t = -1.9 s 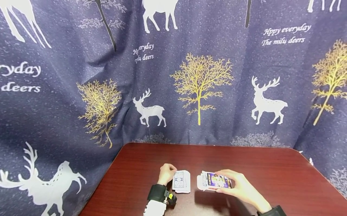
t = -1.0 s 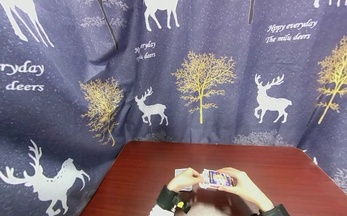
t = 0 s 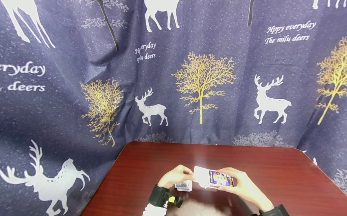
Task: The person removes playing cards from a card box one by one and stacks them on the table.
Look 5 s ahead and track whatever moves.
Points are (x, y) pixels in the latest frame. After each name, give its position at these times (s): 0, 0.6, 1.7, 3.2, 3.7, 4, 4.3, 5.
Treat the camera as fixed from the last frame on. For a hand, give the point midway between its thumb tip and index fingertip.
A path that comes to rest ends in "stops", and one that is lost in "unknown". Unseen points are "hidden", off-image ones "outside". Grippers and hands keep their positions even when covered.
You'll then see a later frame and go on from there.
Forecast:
blue-backed playing card: (202, 175) (198, 171) (180, 177) stops
left hand: (194, 181) (187, 172) (175, 171) (177, 169) (204, 184) (204, 186) (204, 185) (197, 179)

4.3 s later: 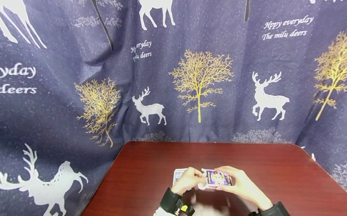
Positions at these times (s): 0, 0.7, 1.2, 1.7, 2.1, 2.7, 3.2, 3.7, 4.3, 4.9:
blue-backed playing card: hidden (204, 174) (190, 169) (182, 174) (179, 178) stops
left hand: (203, 184) (196, 178) (181, 169) (176, 166) (173, 169) (174, 170) (173, 169) (187, 167) (201, 185) (202, 184)

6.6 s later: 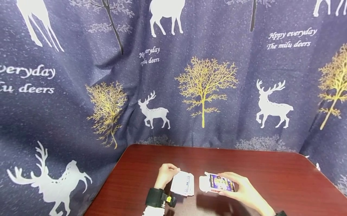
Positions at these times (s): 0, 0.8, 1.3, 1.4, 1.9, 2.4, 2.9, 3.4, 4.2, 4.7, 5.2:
purple card box: (221, 184) (222, 184) (222, 184) (222, 184) (221, 184) (220, 185) (218, 186) (216, 182) (216, 174) (216, 175) (219, 173)
blue-backed playing card: (181, 183) (184, 183) (183, 183) (183, 183) (184, 184) (187, 186) (184, 177) stops
left hand: (178, 171) (181, 173) (180, 172) (180, 173) (179, 173) (188, 174) (204, 188) (203, 185) (201, 176) (199, 176) (192, 175)
right hand: (219, 185) (220, 186) (220, 186) (220, 186) (219, 187) (218, 187) (215, 188) (216, 183) (215, 174) (215, 176) (218, 175)

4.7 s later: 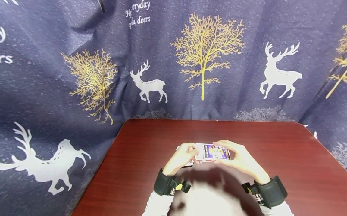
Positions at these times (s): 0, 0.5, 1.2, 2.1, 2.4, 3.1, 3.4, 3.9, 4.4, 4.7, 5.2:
purple card box: (216, 152) (220, 150) (224, 148) (226, 148) (225, 148) (225, 149) (223, 151) (219, 153) (220, 152) (222, 151) (223, 150)
blue-backed playing card: (200, 151) (199, 148) (188, 151) (186, 160) (185, 160) (189, 171) stops
blue-backed playing card: hidden hidden hidden hidden hidden hidden hidden hidden (204, 152) (203, 151) (192, 147)
left hand: (198, 154) (192, 153) (176, 144) (178, 146) (177, 148) (179, 142) (202, 150) (204, 157) (203, 155) (198, 153) (182, 144)
right hand: (215, 154) (218, 152) (223, 150) (226, 151) (225, 151) (225, 151) (222, 153) (218, 155) (219, 153) stops

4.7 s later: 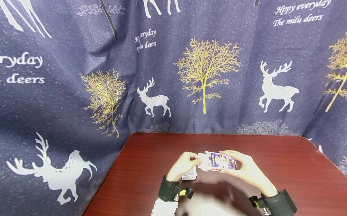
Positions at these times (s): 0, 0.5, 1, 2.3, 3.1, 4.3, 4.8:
blue-backed playing card: (204, 160) (193, 156) (183, 157) (185, 168) (187, 172) stops
left hand: (200, 164) (185, 154) (178, 153) (184, 161) (197, 157) (205, 168) (198, 165)

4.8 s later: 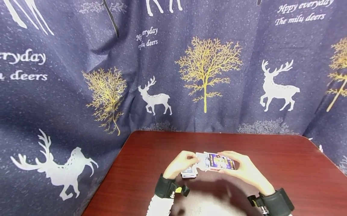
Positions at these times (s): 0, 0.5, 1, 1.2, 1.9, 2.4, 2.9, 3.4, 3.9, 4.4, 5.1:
blue-backed playing card: (203, 160) (197, 156) (186, 154) (184, 154) (187, 164) (185, 165) (186, 168) stops
blue-backed playing card: hidden hidden hidden hidden hidden hidden hidden (206, 161) (204, 160) (203, 160) (194, 157)
left hand: (199, 163) (189, 156) (180, 150) (178, 151) (182, 157) (181, 159) (187, 154) (204, 168) (201, 167) (196, 165) (183, 159)

